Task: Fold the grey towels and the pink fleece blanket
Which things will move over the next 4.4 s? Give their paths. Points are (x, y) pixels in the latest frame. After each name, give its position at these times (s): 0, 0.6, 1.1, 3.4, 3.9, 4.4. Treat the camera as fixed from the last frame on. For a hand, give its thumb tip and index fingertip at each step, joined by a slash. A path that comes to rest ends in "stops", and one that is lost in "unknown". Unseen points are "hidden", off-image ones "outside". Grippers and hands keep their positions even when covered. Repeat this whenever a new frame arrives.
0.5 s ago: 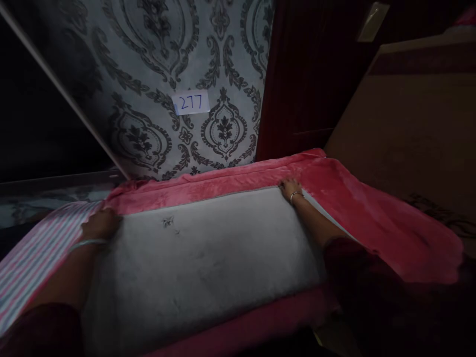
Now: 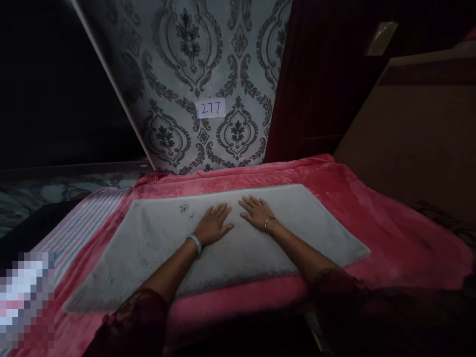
left hand: (233, 226)/(232, 209) (152, 216)/(149, 207) (150, 211)/(144, 207) (154, 219)/(151, 210) (152, 221)/(148, 212) (146, 211)/(139, 205)
right hand: (240, 214)/(237, 202) (300, 203)/(299, 195) (302, 201)/(301, 194) (300, 184)/(303, 188) (302, 186)/(306, 192) (303, 187)/(303, 188)

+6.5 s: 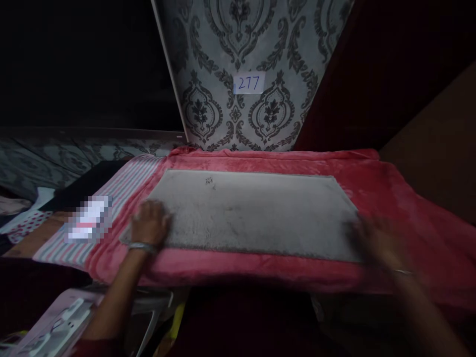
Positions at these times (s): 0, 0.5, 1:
right hand: (335, 217)/(336, 206) (265, 201)/(263, 189) (320, 186)/(320, 182)

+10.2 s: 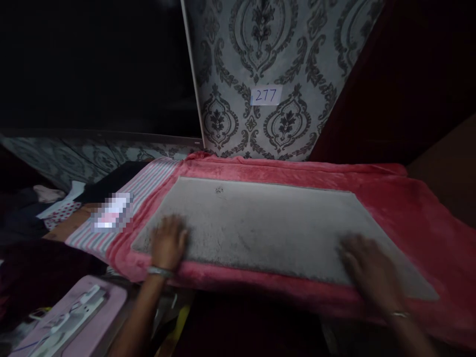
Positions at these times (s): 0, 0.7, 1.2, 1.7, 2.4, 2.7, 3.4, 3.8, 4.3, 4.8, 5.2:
left hand: (187, 231)/(186, 218) (221, 257)/(227, 240) (187, 247)/(187, 230) (177, 244)/(180, 231) (162, 240)/(159, 228) (163, 236)/(159, 227) (259, 223)/(269, 215) (257, 186)/(260, 177) (287, 216)/(299, 210) (293, 186)/(288, 184) (296, 183)/(291, 182)
right hand: (345, 254)/(338, 235) (246, 195)/(243, 186) (188, 255)/(176, 250) (191, 202)/(185, 194) (182, 188)/(180, 181) (196, 250)/(186, 235) (238, 274)/(226, 252) (244, 265)/(234, 247) (273, 279)/(259, 253) (294, 257)/(284, 243) (362, 218)/(354, 208)

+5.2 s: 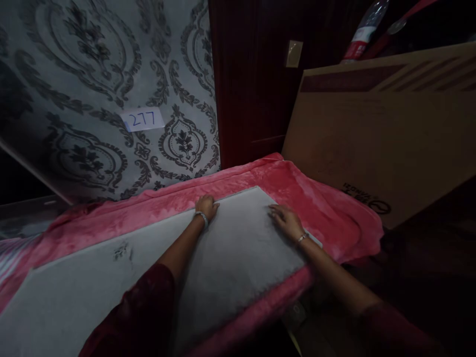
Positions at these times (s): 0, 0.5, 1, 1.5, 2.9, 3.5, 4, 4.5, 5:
left hand: (217, 203)/(214, 203) (216, 203)/(215, 205) (214, 201)/(214, 203) (213, 203)/(215, 199) (258, 258)/(263, 235) (256, 197)/(259, 191) (273, 228)/(280, 218) (237, 198)/(239, 192) (246, 252)/(253, 233)
right hand: (272, 214)/(265, 207) (260, 191)/(259, 189) (259, 188)/(259, 189) (252, 199)/(251, 190) (267, 240)/(259, 233) (260, 256)/(247, 240) (277, 235)/(278, 218) (277, 238)/(280, 223) (240, 276)/(236, 251)

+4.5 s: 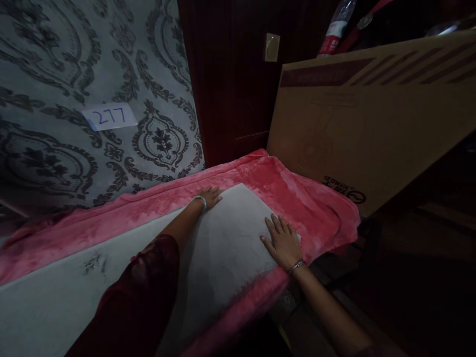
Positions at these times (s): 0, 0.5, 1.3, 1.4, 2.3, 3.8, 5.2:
left hand: (221, 198)/(223, 191) (228, 253)/(237, 233) (198, 267)/(210, 244) (192, 267)/(203, 246) outside/(173, 316) outside outside
right hand: (261, 236)/(264, 220) (223, 279)/(218, 253) (200, 314)/(184, 290) (184, 338)/(165, 314) (166, 312)/(148, 305) outside outside

